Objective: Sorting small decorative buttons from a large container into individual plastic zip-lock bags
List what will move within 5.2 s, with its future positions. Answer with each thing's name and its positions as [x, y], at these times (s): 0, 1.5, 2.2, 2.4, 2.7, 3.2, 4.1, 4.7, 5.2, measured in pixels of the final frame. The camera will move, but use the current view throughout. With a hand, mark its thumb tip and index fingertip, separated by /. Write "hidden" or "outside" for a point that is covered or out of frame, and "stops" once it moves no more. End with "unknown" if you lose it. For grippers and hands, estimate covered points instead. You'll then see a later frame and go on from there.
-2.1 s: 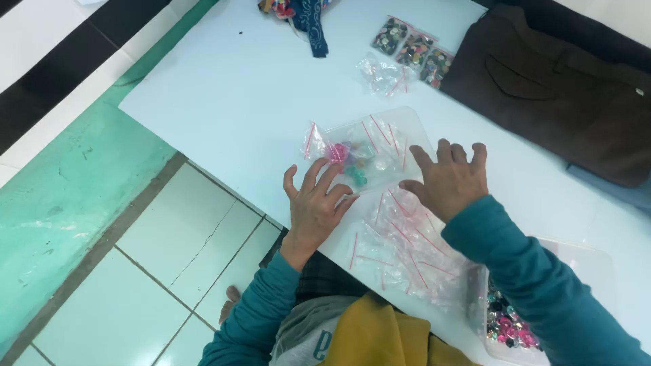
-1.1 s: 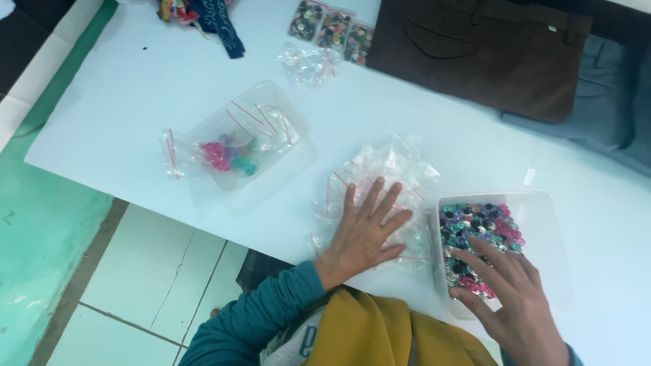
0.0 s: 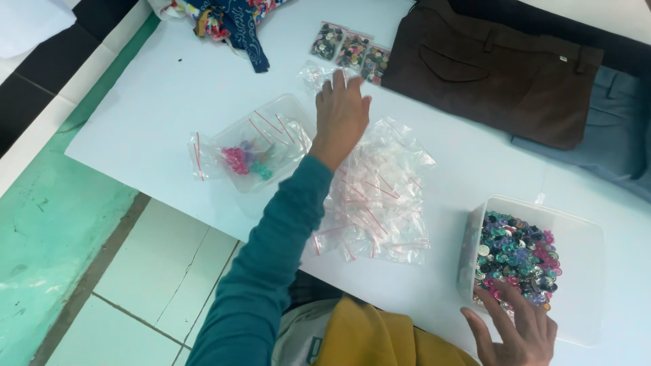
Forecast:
small clear tub of filled bags: [262, 144] [263, 147] [247, 130] stops
large clear tub of mixed buttons: [531, 266] [532, 266] [532, 266] [532, 266] [550, 271] [560, 293] [574, 291] [575, 288] [569, 290]
left hand: [367, 98]/[360, 80] [307, 193]/[304, 163] [335, 158]/[326, 134] [475, 239]/[465, 200] [496, 248]/[499, 211] [519, 295]/[544, 260] [542, 287]/[555, 259] [531, 308]/[565, 285] [533, 276]/[555, 250]
right hand: [464, 308]/[478, 291] [396, 257]/[400, 226] [406, 257]/[420, 227] [522, 244]/[530, 225] [558, 277]/[565, 252] [526, 329]/[562, 275] [555, 339]/[585, 286] [589, 336]/[598, 277] [564, 318]/[593, 272]

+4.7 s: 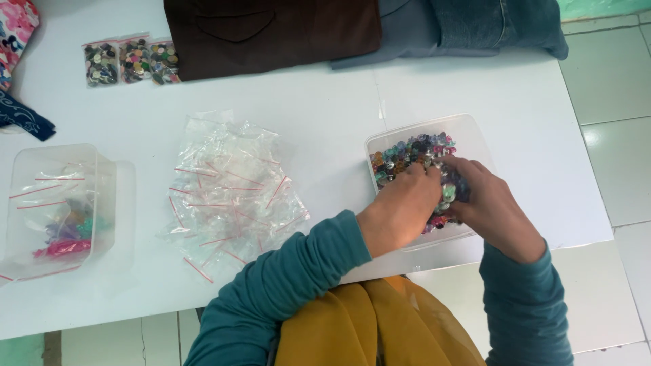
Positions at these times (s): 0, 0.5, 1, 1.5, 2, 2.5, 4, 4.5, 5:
left hand: [416, 213]/[427, 179] [405, 184]/[409, 152] [404, 184]/[411, 170] [412, 177]/[408, 167] [410, 164]/[423, 151] [417, 191]/[425, 181] [428, 173]/[426, 167] [444, 161]/[444, 146] [330, 175]/[325, 164]
right hand: [455, 215]/[440, 160] [437, 209]/[441, 155] [425, 205]/[428, 160] [426, 215]/[425, 172] [450, 187]/[453, 163] [446, 196]/[441, 172] [443, 183]/[447, 177] [460, 170]/[465, 166] [335, 194]/[337, 183]

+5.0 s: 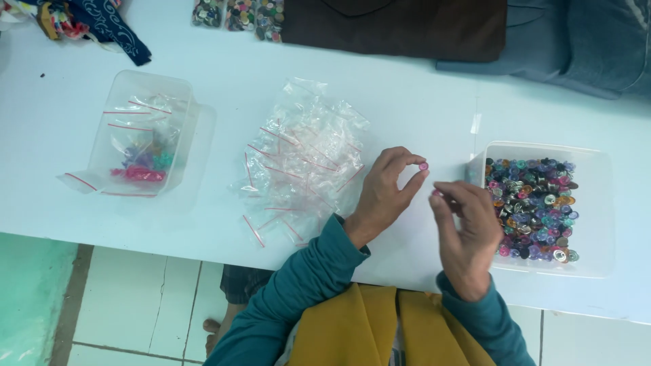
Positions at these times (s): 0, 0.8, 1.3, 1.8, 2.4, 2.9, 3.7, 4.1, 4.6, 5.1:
pink button: [423, 166] [375, 155] [386, 156] [403, 159] [384, 157] stops
pink button: [437, 193] [397, 160] stops
pink button: hidden hidden hidden hidden hidden hidden [506, 199] [404, 177] [377, 172] [377, 174]
pink button: hidden hidden hidden hidden hidden hidden hidden [417, 185] [399, 175] [393, 175]
left hand: [425, 172]/[423, 161] [378, 159]/[375, 153] [388, 161]/[385, 151] [401, 164]/[412, 155] [504, 205]/[500, 206] [490, 202]/[488, 206] [504, 198]/[510, 189] [404, 184]/[402, 173] [382, 178]/[378, 166] [386, 179]/[380, 167]
right hand: [435, 194]/[440, 183] [399, 164]/[401, 156] [405, 163]/[405, 155] [416, 189]/[419, 172] [532, 231]/[531, 223] [503, 224]/[507, 212] [506, 212]/[514, 200] [420, 190]/[421, 178] [398, 180]/[400, 172] [401, 183]/[405, 172]

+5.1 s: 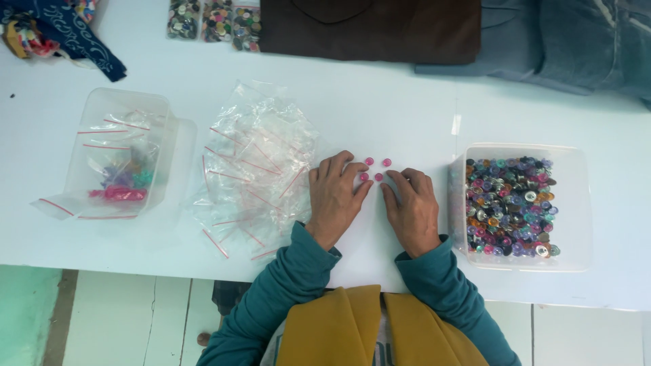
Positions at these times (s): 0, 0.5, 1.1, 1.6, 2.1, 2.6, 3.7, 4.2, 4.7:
pink button: hidden hidden hidden hidden [388, 204] [361, 199] [364, 194] stops
pink button: hidden hidden hidden hidden [427, 230] [375, 198] stops
left hand: [371, 182]/[365, 170] [433, 194]/[434, 185] [476, 204]/[477, 208] [479, 204]/[478, 207] [387, 208]/[383, 207] [361, 205]/[356, 199] [476, 229]/[481, 240] [487, 223]/[488, 224] [497, 234]/[497, 223]
right hand: [386, 185]/[390, 173] [423, 251]/[418, 239] [481, 235]/[485, 224] [484, 227]/[490, 222] [428, 237]/[430, 223] [377, 200]/[377, 192] [530, 246]/[530, 235] [504, 245]/[503, 230] [503, 233]/[514, 227]

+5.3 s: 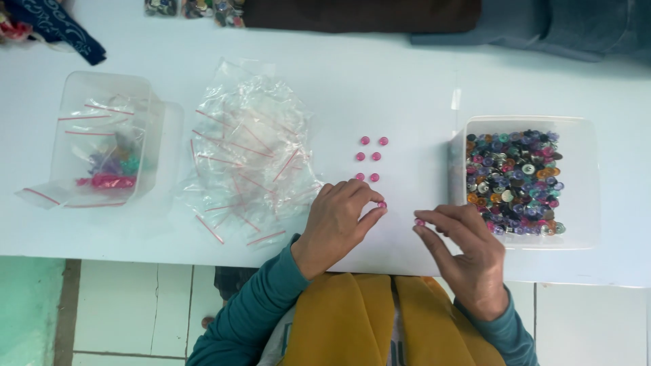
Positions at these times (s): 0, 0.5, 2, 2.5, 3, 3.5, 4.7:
pink button: [381, 204] [356, 196] [350, 193] stops
pink button: [419, 222] [373, 195] stops
left hand: [382, 209]/[378, 204] [358, 200]/[351, 193] [486, 206]/[481, 213] [488, 203]/[479, 206] [488, 194]/[483, 192] [350, 213]/[349, 206] [293, 238]/[293, 234]
right hand: [418, 229]/[420, 214] [374, 198]/[373, 187] [499, 225]/[500, 223] [486, 222]/[492, 220] [489, 208]/[498, 203] [389, 226]/[388, 215] [282, 189]/[280, 171]

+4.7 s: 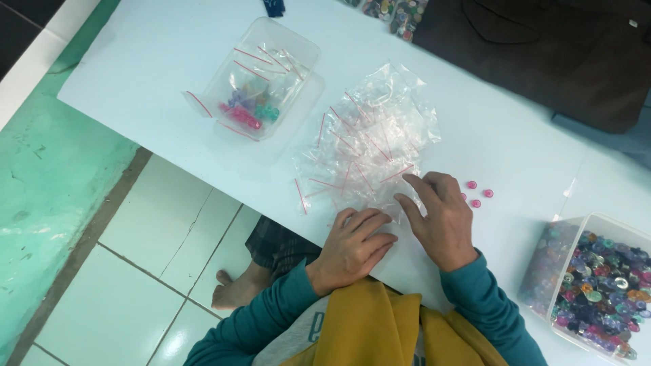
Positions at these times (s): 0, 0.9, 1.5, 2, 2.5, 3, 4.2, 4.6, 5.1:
pink button: [471, 185] [471, 185] [471, 185] [471, 185] [471, 185] [471, 185] [497, 179] [481, 178] [462, 175]
single small zip bag: [399, 183] [441, 192] [491, 163] [483, 173] [489, 180] [481, 177] [472, 177] [470, 175] [468, 180]
left hand: [394, 242]/[394, 238] [403, 214]/[405, 203] [489, 169]/[480, 167] [478, 172]/[466, 177] [493, 205]/[508, 149] [488, 201]/[496, 161] [478, 199]/[490, 160] [479, 198]/[489, 159] [484, 207]/[492, 167]
right hand: [401, 194]/[408, 178] [463, 188]/[463, 190] [524, 180]/[533, 174] [480, 189]/[498, 177] [488, 185]/[492, 194] [520, 178]/[518, 175] [500, 181]/[506, 170] [493, 185]/[498, 170] [492, 185]/[500, 175]

